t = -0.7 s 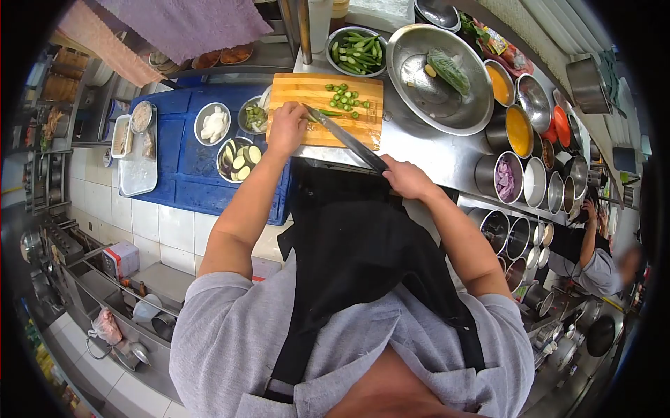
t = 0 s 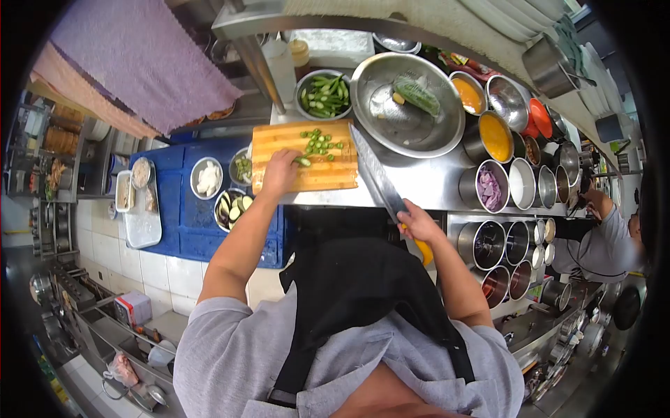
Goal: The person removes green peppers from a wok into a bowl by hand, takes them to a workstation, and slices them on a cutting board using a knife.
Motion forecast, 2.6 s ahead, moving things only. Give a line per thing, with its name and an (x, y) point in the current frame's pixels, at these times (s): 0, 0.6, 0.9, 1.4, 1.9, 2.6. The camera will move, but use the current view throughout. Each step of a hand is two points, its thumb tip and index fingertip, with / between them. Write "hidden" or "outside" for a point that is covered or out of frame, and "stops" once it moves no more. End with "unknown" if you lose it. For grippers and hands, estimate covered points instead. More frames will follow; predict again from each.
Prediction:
large knife with yellow handle: (387, 190) (400, 196) (403, 198) (399, 185) (401, 189) (393, 173)
steel bowl of green peppers: (325, 95) (327, 94) (323, 113) (201, 195) (196, 230) (182, 211)
left hand: (296, 162)/(300, 154) (309, 107)/(306, 105) (300, 128)/(296, 122) (199, 219)/(194, 220) (209, 242)/(206, 243) (226, 203)/(221, 195)
right hand: (398, 214)/(397, 202) (412, 220)/(408, 214) (417, 217)/(411, 207) (410, 208)/(407, 198) (405, 208)/(408, 208) (400, 193)/(411, 182)

